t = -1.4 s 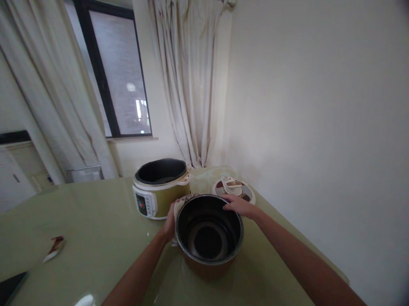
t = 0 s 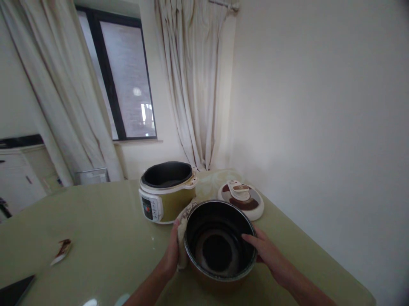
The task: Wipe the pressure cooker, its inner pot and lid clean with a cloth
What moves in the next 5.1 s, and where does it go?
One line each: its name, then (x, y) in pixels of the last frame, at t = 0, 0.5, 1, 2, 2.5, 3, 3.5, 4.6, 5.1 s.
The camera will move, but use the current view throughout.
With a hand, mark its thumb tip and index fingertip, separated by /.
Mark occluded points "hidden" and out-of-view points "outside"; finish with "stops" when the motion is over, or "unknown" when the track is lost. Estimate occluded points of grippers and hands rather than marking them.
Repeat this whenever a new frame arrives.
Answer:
black and bronze inner pot: (220, 243) (218, 231) (224, 240) (224, 256) (223, 247) (229, 239) (226, 232) (221, 239) (222, 215)
white patterned cloth: (183, 229) (184, 222) (187, 226) (176, 230) (184, 227) (191, 244) (189, 218) (183, 229) (209, 267)
left hand: (178, 218)/(190, 217) (182, 203)/(191, 203) (183, 216)/(197, 215) (170, 215)/(179, 214) (190, 206)/(201, 213) (185, 230)/(192, 227) (191, 200)/(198, 199) (196, 224)/(215, 226) (193, 228)/(219, 226)
right hand: (243, 233)/(239, 222) (233, 212)/(232, 210) (241, 223)/(231, 209) (240, 212)/(241, 210) (243, 226)/(233, 213) (246, 223)/(244, 217) (246, 222)/(235, 207) (237, 221)/(234, 212) (241, 212)/(242, 203)

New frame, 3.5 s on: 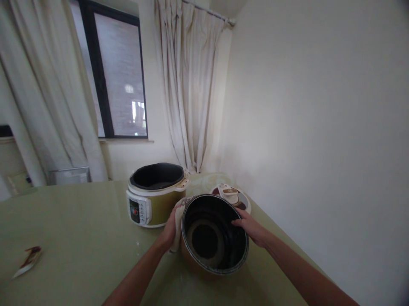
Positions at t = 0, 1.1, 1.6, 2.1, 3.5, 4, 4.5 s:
black and bronze inner pot: (214, 235) (209, 241) (211, 217) (219, 222) (184, 248) (202, 231) (217, 233)
white patterned cloth: (178, 221) (172, 232) (196, 270) (185, 224) hidden (193, 281) (180, 234)
left hand: (181, 202)/(188, 201) (185, 227)/(203, 228) (182, 231)/(207, 228) (193, 235)/(191, 216) unknown
right hand: (234, 224)/(224, 209) (225, 224)/(222, 214) (230, 214)/(231, 206) (232, 228)/(236, 217) (210, 225)/(209, 219) (222, 219)/(223, 211) (235, 223)/(237, 217)

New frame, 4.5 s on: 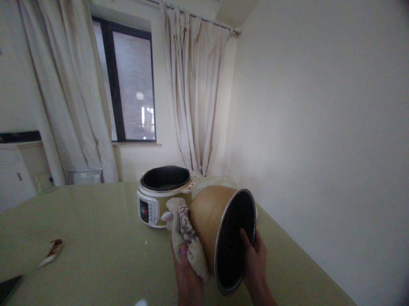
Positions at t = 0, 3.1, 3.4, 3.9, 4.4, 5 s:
black and bronze inner pot: (223, 236) (212, 244) (208, 244) (211, 249) (208, 248) (204, 254)
white patterned cloth: (186, 235) (172, 241) (172, 237) (173, 238) (170, 239) (169, 234)
left hand: (195, 242)/(192, 220) (170, 232)/(176, 229) (173, 218)/(184, 218) (175, 218)/(183, 218) (170, 223)/(182, 223) (175, 215)/(185, 221)
right hand: (241, 228)/(243, 222) (179, 272)/(183, 263) (186, 282)/(192, 275) (218, 301)/(214, 283) (188, 288)/(194, 284) (222, 297)/(227, 285)

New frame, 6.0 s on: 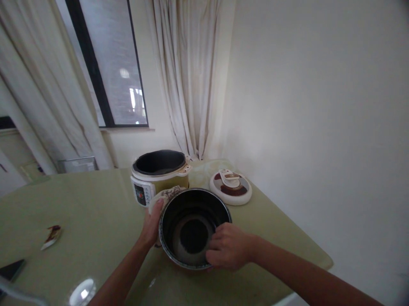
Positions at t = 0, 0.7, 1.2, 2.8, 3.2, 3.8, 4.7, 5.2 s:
black and bronze inner pot: (195, 230) (195, 233) (192, 224) (199, 229) (198, 220) (201, 224) (200, 218) (195, 216)
white patterned cloth: (161, 202) (196, 206) (186, 235) (191, 192) (200, 228) (203, 199) (209, 228) (209, 214)
left hand: (165, 197)/(169, 196) (209, 225)/(206, 213) (198, 245)/(200, 239) (171, 216)/(175, 192) (171, 213)/(169, 193) (173, 211)/(177, 192) (204, 250)/(190, 236) (205, 251)/(189, 235)
right hand: (206, 265)/(216, 257) (199, 266)/(209, 247) (198, 259)/(208, 244) (190, 211)/(191, 214) (187, 232)/(182, 228) (201, 203)/(200, 202) (187, 235)/(184, 233) (220, 222)/(205, 211)

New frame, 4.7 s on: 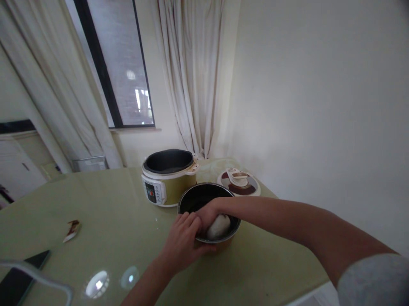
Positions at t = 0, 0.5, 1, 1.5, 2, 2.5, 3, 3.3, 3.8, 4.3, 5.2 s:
black and bronze inner pot: (209, 216) (205, 214) (206, 209) (209, 201) (208, 204) (209, 207) (212, 206) (210, 201) (209, 204) (204, 207) (208, 208)
white patterned cloth: (219, 226) (219, 212) (209, 222) (212, 211) (227, 205) (215, 199) (211, 180) (215, 218) (221, 219) (209, 230) (203, 231)
left hand: (215, 248)/(200, 233) (215, 248)/(199, 233) (202, 234)/(200, 229) (203, 223)/(199, 217) (209, 225)/(199, 215) (204, 200)/(206, 192) (208, 192)/(205, 182) (197, 219)/(198, 218) (196, 218)/(194, 217) (197, 239)/(191, 227) (201, 247)/(197, 232)
right hand: (196, 233)/(194, 231) (230, 221)/(215, 209) (218, 249)/(207, 215) (213, 234)/(210, 206) (226, 190)/(219, 187) (210, 188)/(211, 173) (222, 187)/(210, 171) (221, 222)/(217, 210) (222, 231)/(219, 210) (213, 242)/(213, 220) (204, 248)/(210, 224)

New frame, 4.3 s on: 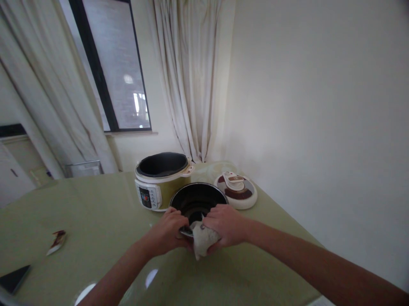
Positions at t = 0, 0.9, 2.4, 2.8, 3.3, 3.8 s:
white patterned cloth: (203, 237) (197, 239) (197, 232) (213, 236) (212, 234) (217, 191)
left hand: (191, 247)/(185, 234) (195, 256)/(191, 239) (238, 238)/(244, 212) (211, 233)/(198, 229) (208, 254)/(198, 238) (210, 254)/(195, 239)
right hand: (207, 250)/(208, 227) (198, 258)/(205, 231) (202, 221)/(206, 224) (214, 244)/(213, 224) (214, 240)/(210, 226) (222, 190)/(215, 191)

